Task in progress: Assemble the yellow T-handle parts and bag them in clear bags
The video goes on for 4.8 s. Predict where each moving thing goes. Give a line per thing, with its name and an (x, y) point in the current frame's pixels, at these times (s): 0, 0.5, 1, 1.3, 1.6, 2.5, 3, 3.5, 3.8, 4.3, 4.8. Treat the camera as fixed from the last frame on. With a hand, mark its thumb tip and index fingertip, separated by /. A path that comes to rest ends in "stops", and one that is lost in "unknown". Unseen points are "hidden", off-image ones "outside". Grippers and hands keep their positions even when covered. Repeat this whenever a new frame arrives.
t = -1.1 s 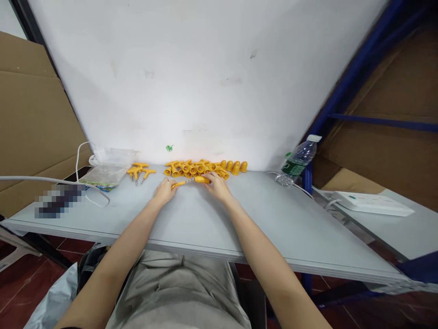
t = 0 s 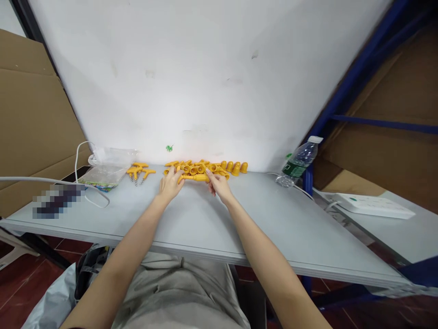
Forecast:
yellow T-handle corkscrew: (183, 178) (183, 178) (183, 178) (184, 177) (183, 178) (184, 178) (184, 178) (192, 161) (212, 153) (207, 161) (208, 163)
yellow plastic sleeve: (201, 177) (198, 177) (199, 178) (199, 178) (199, 177) (197, 177) (197, 178) (206, 167) (217, 161) (214, 166) (216, 167)
left hand: (181, 179)/(183, 173) (180, 179)/(182, 173) (183, 180)/(183, 175) (185, 180)/(184, 174) (184, 180)/(183, 174) (184, 181)/(183, 174) (184, 181)/(183, 175) (187, 184)/(181, 163) (183, 184)/(183, 166) (184, 186)/(185, 169) (184, 186)/(185, 170)
right hand: (206, 169)/(209, 184) (202, 172)/(206, 182) (199, 181)/(200, 175) (205, 168)/(205, 186) (201, 181)/(199, 171) (201, 171)/(204, 182) (200, 170)/(204, 182) (209, 163)/(207, 166) (212, 161)/(216, 154) (213, 175)/(212, 163) (208, 169)/(211, 162)

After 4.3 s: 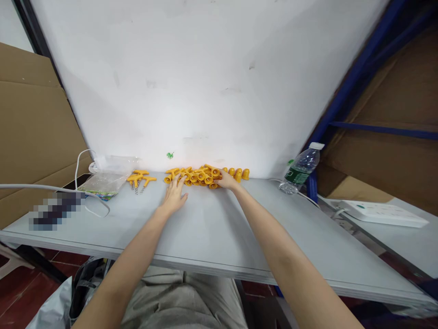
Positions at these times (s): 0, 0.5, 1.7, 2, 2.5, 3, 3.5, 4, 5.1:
yellow T-handle corkscrew: (149, 180) (149, 180) (149, 180) (149, 180) (149, 180) (149, 180) (151, 180) (155, 188) (174, 182)
yellow plastic sleeve: (237, 180) (237, 180) (237, 180) (237, 180) (236, 178) (237, 178) (243, 187) (243, 190) (200, 181)
left hand: (186, 194)/(186, 176) (186, 194)/(186, 177) (186, 195)/(188, 178) (187, 196)/(188, 179) (187, 196)/(189, 179) (186, 192)/(189, 186) (152, 188)/(150, 181) (155, 191)/(156, 185) (170, 177)/(169, 174)

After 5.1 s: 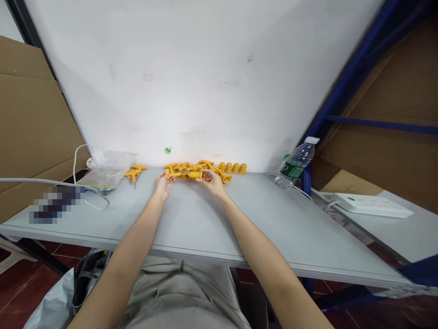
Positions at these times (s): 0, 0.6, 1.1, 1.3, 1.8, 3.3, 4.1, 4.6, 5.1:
yellow T-handle corkscrew: (171, 176) (173, 177) (180, 175) (183, 177) (182, 181) (181, 178) (182, 178) (182, 176) (202, 159)
yellow plastic sleeve: (196, 175) (198, 177) (196, 177) (197, 177) (198, 180) (195, 177) (195, 178) (196, 177) (215, 166)
left hand: (168, 173)/(167, 170) (168, 174)/(167, 170) (180, 175)/(177, 166) (182, 180)/(183, 170) (180, 183)/(183, 179) (181, 180)/(181, 174) (181, 181)/(181, 174) (182, 180)/(182, 172) (187, 182)/(185, 168)
right hand: (195, 178)/(199, 172) (198, 181)/(200, 174) (197, 181)/(198, 173) (198, 180)/(199, 175) (202, 173)/(205, 184) (199, 179)/(199, 174) (199, 175)/(200, 181) (201, 170)/(201, 180) (219, 163)/(219, 166)

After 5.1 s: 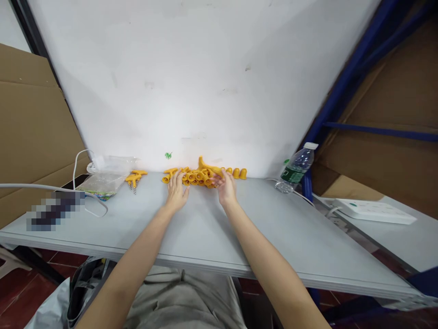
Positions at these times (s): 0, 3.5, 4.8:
left hand: (188, 187)/(186, 173) (138, 178)/(137, 175) unknown
right hand: (220, 169)/(220, 171) (238, 176)/(239, 171) (243, 176)/(246, 172)

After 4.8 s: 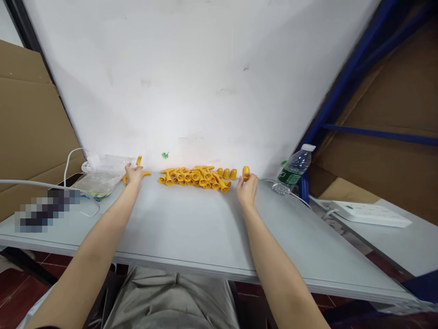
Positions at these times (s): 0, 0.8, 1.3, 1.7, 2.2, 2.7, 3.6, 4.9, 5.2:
yellow T-handle corkscrew: hidden (167, 178) (170, 177) (176, 179) (178, 183) (180, 183) (180, 181) (172, 176) (196, 156)
yellow plastic sleeve: (246, 173) (192, 179) (192, 180) (193, 181) (195, 183) (195, 184) (195, 181) (186, 181) (201, 168)
right hand: (240, 177)/(243, 173) (195, 184)/(193, 175) (196, 185)/(192, 176) (196, 184)/(196, 177) (199, 180)/(199, 181) (199, 175)/(204, 188) (197, 183)/(197, 178) (187, 183)/(192, 180) (199, 173)/(196, 162)

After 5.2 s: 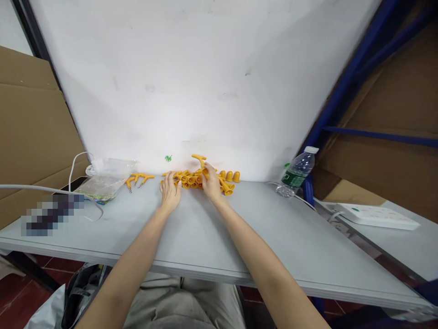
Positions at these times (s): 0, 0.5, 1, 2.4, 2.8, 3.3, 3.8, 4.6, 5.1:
yellow T-handle corkscrew: (200, 159) (200, 169) (200, 169) (200, 169) (200, 169) (200, 169) (200, 169) hidden hidden
yellow T-handle corkscrew: (129, 181) (129, 181) (129, 181) (129, 181) (129, 181) (131, 180) (135, 184) (176, 182) (176, 186)
yellow plastic sleeve: (236, 177) (236, 177) (236, 177) (244, 184) (245, 187) (242, 185) (249, 187) (203, 183) (204, 184)
left hand: (178, 181)/(175, 172) (181, 183)/(178, 173) (184, 185)/(181, 175) (163, 181)/(162, 177) (137, 188)/(133, 182) (135, 189)/(138, 186) (134, 193)/(138, 188) (167, 183)/(171, 178) (170, 189)/(175, 182)
right hand: (202, 175)/(200, 165) (213, 166)/(211, 160) (229, 166)/(227, 159) (239, 186)/(243, 184) (241, 190)/(246, 189) (238, 188)/(241, 188) (245, 191)/(245, 189) (201, 186)/(203, 179) (201, 187)/(203, 179)

